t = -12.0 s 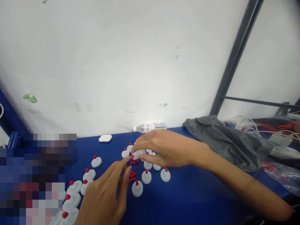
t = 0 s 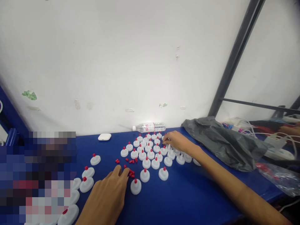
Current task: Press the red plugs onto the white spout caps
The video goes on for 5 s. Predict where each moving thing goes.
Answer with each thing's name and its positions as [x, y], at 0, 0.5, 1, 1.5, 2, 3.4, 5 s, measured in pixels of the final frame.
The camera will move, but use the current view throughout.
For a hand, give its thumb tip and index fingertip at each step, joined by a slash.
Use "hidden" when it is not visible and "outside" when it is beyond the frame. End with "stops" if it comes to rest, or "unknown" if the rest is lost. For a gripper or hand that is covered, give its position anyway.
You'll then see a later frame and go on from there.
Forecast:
left hand: [118, 176]/[127, 171] [118, 176]/[127, 172] [119, 171]/[127, 167] [139, 175]/[134, 160] [132, 173]/[134, 166] [127, 168]/[132, 156] [120, 177]/[128, 173]
right hand: [162, 144]/[163, 143] [161, 144]/[162, 143] [162, 132]/[162, 135] [142, 158]/[141, 163] [139, 164]/[139, 170] [139, 165]/[139, 167] [164, 137]/[168, 137]

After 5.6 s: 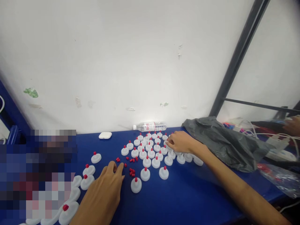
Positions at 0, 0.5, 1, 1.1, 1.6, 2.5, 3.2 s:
white spout cap: [169, 143] [159, 138] [158, 140] [157, 142] [152, 154] [151, 174] [143, 172]
left hand: [116, 173]/[122, 165] [109, 175]/[123, 161] [108, 178]/[124, 170] [110, 177]/[123, 176] [126, 172]/[130, 177] [142, 175]/[144, 182] [132, 175]/[136, 189]
right hand: [165, 144]/[169, 141] [162, 134]/[168, 142] [153, 143]/[159, 145] [152, 145]/[158, 145] [149, 161]/[157, 164] [146, 183]/[147, 174] [143, 190]/[142, 176]

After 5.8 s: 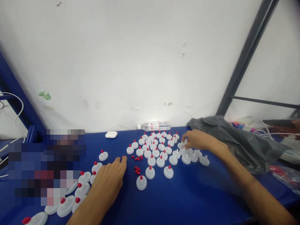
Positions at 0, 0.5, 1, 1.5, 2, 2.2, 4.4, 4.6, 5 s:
white spout cap: [183, 145] [183, 149] [168, 135] [152, 170] [153, 169] [152, 169] [175, 131] [176, 136] [177, 144]
small red plug: hidden hidden [137, 159] [142, 168] [146, 169] [146, 169] [170, 130] [173, 132] [173, 139]
right hand: [181, 143]/[184, 142] [181, 149]/[183, 147] [170, 134]/[170, 135] [148, 189]/[147, 166] [148, 188]/[148, 167] [146, 186]/[146, 165] [170, 132]/[170, 131] [172, 134]/[173, 134] [173, 143]/[176, 142]

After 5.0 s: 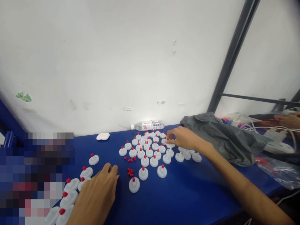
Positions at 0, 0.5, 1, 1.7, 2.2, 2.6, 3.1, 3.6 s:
white spout cap: hidden hidden [177, 135] [148, 163] [143, 171] [142, 171] [140, 174] [166, 131]
small red plug: hidden hidden hidden [129, 167] [134, 171] [132, 170] [150, 146] [161, 131]
right hand: [167, 142]/[169, 141] [167, 138]/[170, 139] [171, 136]/[173, 135] [142, 177]/[141, 162] [138, 185]/[139, 170] [140, 182]/[136, 168] [141, 182]/[135, 177] [162, 132]/[162, 131]

